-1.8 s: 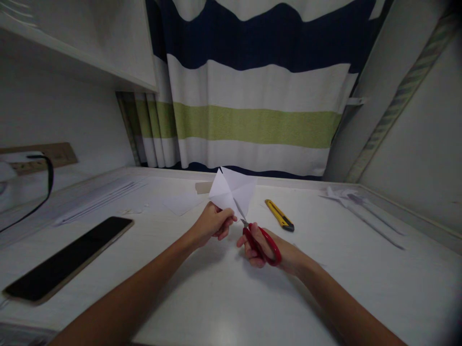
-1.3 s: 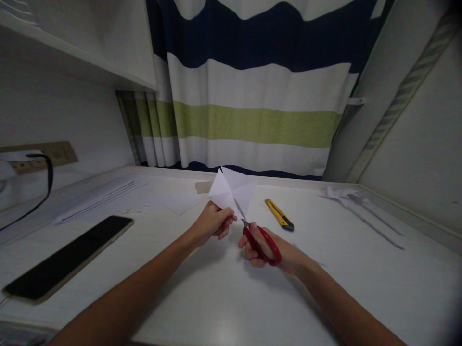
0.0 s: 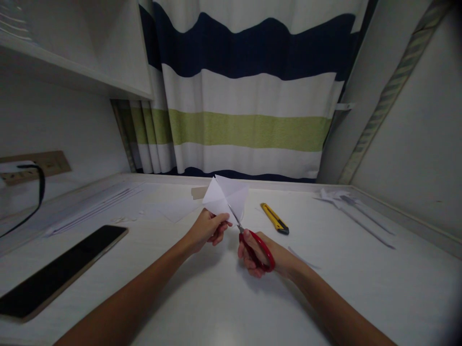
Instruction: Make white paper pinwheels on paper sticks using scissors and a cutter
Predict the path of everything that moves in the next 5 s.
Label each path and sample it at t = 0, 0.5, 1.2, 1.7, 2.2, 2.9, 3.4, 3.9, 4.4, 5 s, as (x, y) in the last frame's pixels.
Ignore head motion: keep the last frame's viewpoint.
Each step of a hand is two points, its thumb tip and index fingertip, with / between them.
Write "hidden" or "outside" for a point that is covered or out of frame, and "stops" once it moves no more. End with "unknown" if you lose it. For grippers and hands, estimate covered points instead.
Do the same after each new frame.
white paper pinwheel sheet: (225, 199) (225, 198) (214, 188) (224, 223) (228, 222) (237, 235) (242, 251) (241, 252) (240, 252) (239, 247)
red-handled scissors: (250, 242) (250, 242) (270, 240) (308, 227) (318, 235) stops
left hand: (230, 216)/(230, 226) (230, 215)/(229, 225) (216, 203)/(207, 216) (230, 224)/(227, 248) (219, 225)/(219, 228) (233, 254)/(238, 254) (230, 254)/(235, 262) (228, 251)/(239, 257) (228, 249)/(241, 250) (227, 254)/(242, 250)
right hand: (245, 230)/(240, 259) (244, 231)/(242, 260) (260, 239)/(264, 250) (313, 228)/(317, 227) (274, 210)/(273, 208) (243, 233)/(240, 220) (242, 236)/(242, 228) (242, 235)/(239, 235) (243, 243)/(238, 245) (244, 243)/(234, 241)

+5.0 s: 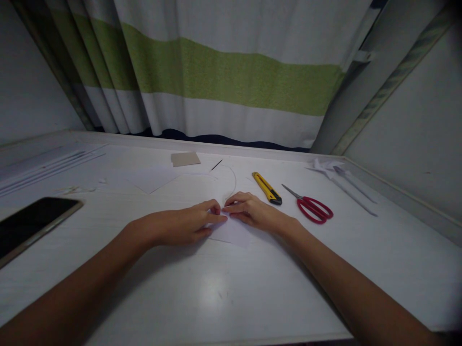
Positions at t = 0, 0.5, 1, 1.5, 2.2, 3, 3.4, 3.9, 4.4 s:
white paper pinwheel sheet: (227, 222) (236, 218) stops
left hand: (212, 230)/(230, 225) (222, 236)/(231, 222) (235, 238)/(231, 224) (229, 239)/(232, 223) (226, 238)/(233, 220) (210, 218)/(227, 224) (228, 225)/(234, 225) stops
right hand: (232, 217)/(220, 215) (242, 197)/(235, 191) (241, 202)/(241, 202) (242, 209)/(232, 212) (238, 216)/(231, 220) (237, 216)/(230, 220) (238, 205)/(230, 201) (251, 209)/(252, 207) (242, 218)/(250, 210)

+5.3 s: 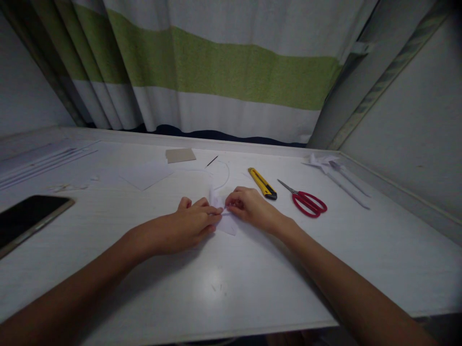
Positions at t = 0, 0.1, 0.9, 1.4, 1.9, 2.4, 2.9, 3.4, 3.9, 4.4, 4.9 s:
left hand: (216, 226)/(224, 224) (214, 228)/(223, 224) (212, 228)/(224, 220) (209, 227)/(223, 221) (209, 227)/(222, 223) (197, 212)/(224, 216) (205, 209)/(227, 215) stops
right hand: (231, 209)/(226, 208) (233, 211)/(226, 208) (230, 208)/(230, 213) (226, 211)/(223, 213) (227, 211)/(221, 216) (232, 207)/(230, 215) (243, 197)/(237, 199) (254, 222)/(253, 220) (248, 217)/(248, 219) (238, 216)/(239, 217) (247, 214)/(246, 200)

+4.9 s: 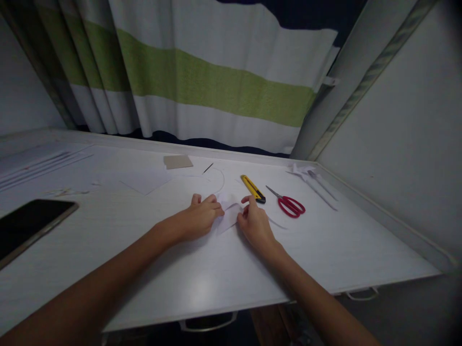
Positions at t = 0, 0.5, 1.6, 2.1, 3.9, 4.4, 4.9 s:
yellow utility cutter: (253, 189) (253, 189) (253, 189) (253, 189) (252, 174) (252, 181) (250, 184)
left hand: (208, 217)/(222, 221) (209, 217)/(223, 221) (209, 221)/(223, 223) (210, 214)/(220, 219) (223, 227)/(229, 227) (222, 232)/(229, 231) (221, 233)/(228, 232)
right hand: (242, 214)/(241, 203) (235, 217)/(233, 214) (225, 217)/(221, 217) (223, 217)/(219, 217) (254, 182)/(253, 180) (257, 186)/(253, 189) (255, 186)/(252, 194)

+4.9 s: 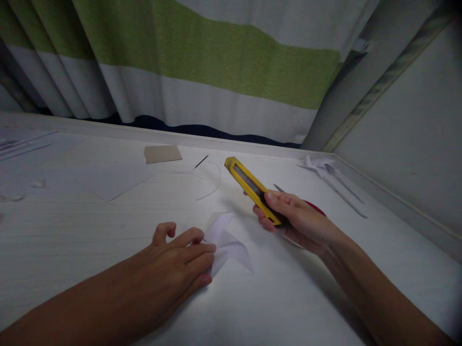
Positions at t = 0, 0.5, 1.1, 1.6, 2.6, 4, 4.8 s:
yellow utility cutter: (255, 191) (257, 194) (265, 187) (293, 234) (275, 255) (274, 249) (263, 262)
left hand: (206, 274)/(219, 267) (208, 274)/(219, 267) (205, 275)/(218, 267) (203, 280)/(217, 267) (203, 267)/(214, 267) (202, 267)/(214, 254) (205, 257)/(212, 256)
right hand: (263, 196)/(258, 208) (264, 193)/(261, 208) (273, 186)/(263, 185) (266, 244)/(267, 226) (228, 253)/(219, 242) (232, 241)/(222, 235) (230, 251)/(222, 241)

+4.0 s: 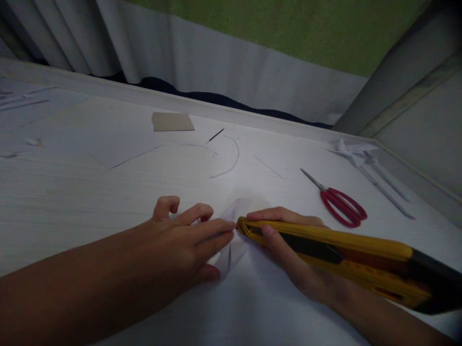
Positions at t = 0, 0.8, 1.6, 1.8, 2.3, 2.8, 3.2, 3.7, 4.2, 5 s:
yellow utility cutter: (343, 258) (323, 276) (321, 281) (320, 281) (331, 208) (280, 186) stops
left hand: (219, 257)/(233, 242) (223, 246)/(230, 244) unknown
right hand: (260, 231)/(247, 223) (256, 243)/(247, 231) (257, 248)/(247, 234) (257, 249)/(247, 236) (285, 193)/(271, 182) (251, 193)/(262, 223) (245, 201)/(258, 230) (243, 204)/(251, 229) (244, 202)/(254, 232) (246, 201)/(253, 230)

